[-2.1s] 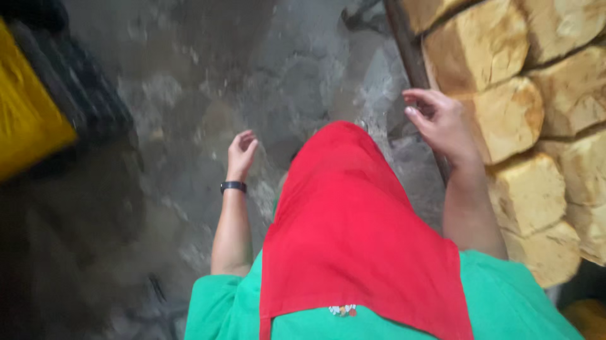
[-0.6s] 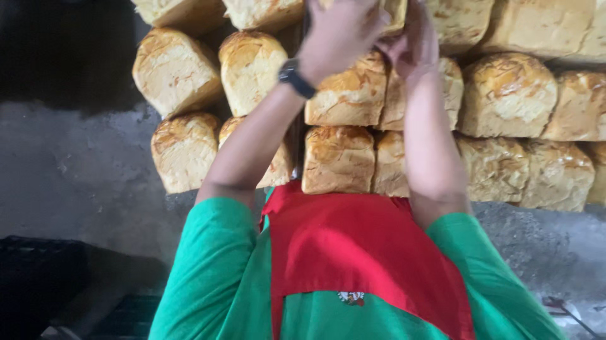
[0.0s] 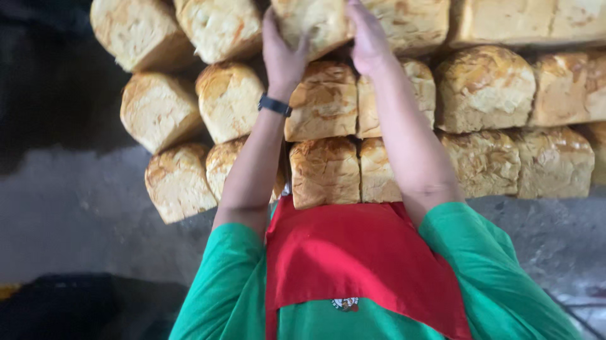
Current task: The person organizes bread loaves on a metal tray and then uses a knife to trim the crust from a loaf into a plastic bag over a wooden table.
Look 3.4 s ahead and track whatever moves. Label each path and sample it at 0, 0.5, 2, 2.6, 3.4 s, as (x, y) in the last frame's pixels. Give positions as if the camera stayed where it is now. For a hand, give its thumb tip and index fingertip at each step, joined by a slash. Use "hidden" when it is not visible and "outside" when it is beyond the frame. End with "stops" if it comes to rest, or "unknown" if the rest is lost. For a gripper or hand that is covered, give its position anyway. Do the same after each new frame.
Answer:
golden bread loaf: (311, 24) (338, 31) stops
golden bread loaf: (412, 21) (412, 2) (395, 30) (383, 41) hidden
golden bread loaf: (398, 97) (398, 97) (398, 97) (396, 93) (415, 91)
left hand: (306, 30)/(273, 1) (346, 6)/outside unknown
right hand: (349, 8)/outside (386, 42)/outside (427, 51)/(437, 23) (404, 109)/(428, 84) (451, 87)/(426, 78)

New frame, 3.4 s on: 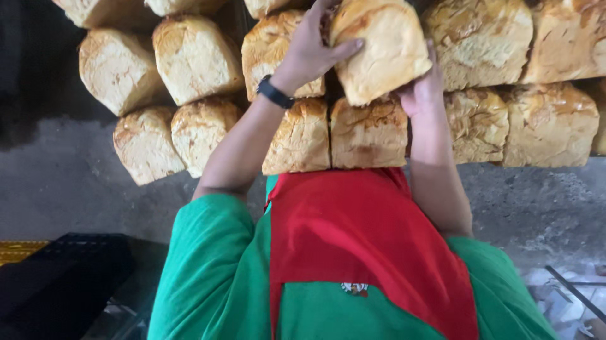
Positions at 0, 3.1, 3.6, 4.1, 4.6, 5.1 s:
golden bread loaf: (381, 47) (374, 73) (374, 73) (392, 71) (380, 75) (380, 75)
golden bread loaf: (275, 52) (283, 79) (280, 71) (291, 76) (284, 82) (284, 82)
golden bread loaf: (298, 137) (298, 137) (298, 137) (298, 137) (284, 142) (288, 142)
right hand: (429, 43)/(404, 34) (300, 93)/(297, 48) (286, 93)/(291, 57) (333, 67)/(346, 52) (297, 114)/(290, 99) (290, 145)/(295, 132)

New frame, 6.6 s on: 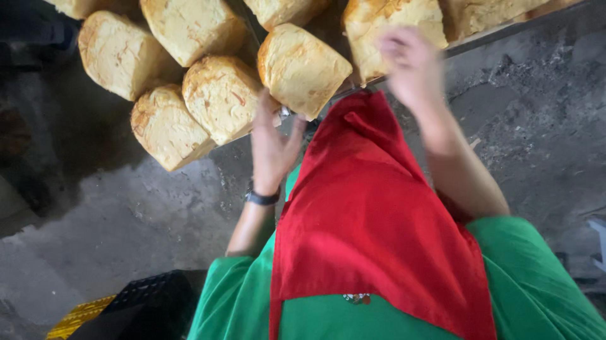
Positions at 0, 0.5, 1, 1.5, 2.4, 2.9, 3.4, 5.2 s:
golden bread loaf: (388, 33) (404, 49) (416, 47) (395, 38) (422, 14) stops
golden bread loaf: (488, 14) (488, 14) (488, 14) (488, 14) outside outside outside outside
left hand: (300, 110)/(277, 87) (396, 19)/(376, 4) (372, 6)/(372, 6) (372, 8)/outside outside outside outside unknown
right hand: (380, 49)/(379, 39) (431, 57)/(423, 54) (401, 96)/(443, 57) (379, 78)/(415, 51) (504, 18)/(498, 17) (550, 13)/(511, 14) (508, 28)/(528, 13) (596, 3)/outside

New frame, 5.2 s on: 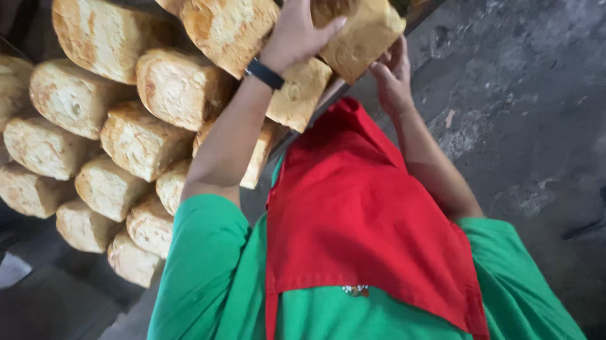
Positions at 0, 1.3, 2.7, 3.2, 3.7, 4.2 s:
golden bread loaf: (365, 38) (328, 7) stops
golden bread loaf: (230, 33) (230, 33) (230, 33) (228, 13) (228, 7) (227, 23)
right hand: (374, 70)/(394, 27) outside (315, 18)/outside (253, 22)/outside outside outside

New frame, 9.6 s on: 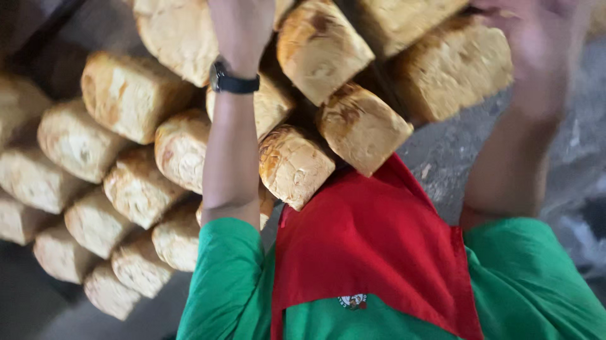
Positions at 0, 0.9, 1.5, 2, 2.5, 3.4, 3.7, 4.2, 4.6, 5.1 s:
golden bread loaf: (248, 7) (193, 30) stops
golden bread loaf: (454, 68) (481, 97) (490, 83) (460, 84) stops
golden bread loaf: (530, 42) (530, 42) (530, 42) (530, 42) (520, 33) (586, 32) (584, 30) (551, 30) (547, 26) (547, 26)
left hand: outside/(273, 1) (499, 64)/(466, 43) (454, 76)/(433, 56) (434, 83)/(421, 64) outside/(497, 9) (592, 5)/outside (553, 32)/outside (528, 39)/outside outside outside
right hand: (513, 14)/outside (482, 94)/(452, 90) (479, 98)/(512, 62) (456, 99)/(478, 70) (550, 54)/(535, 48) (580, 60)/outside (592, 50)/outside (568, 55)/(585, 36) outside outside

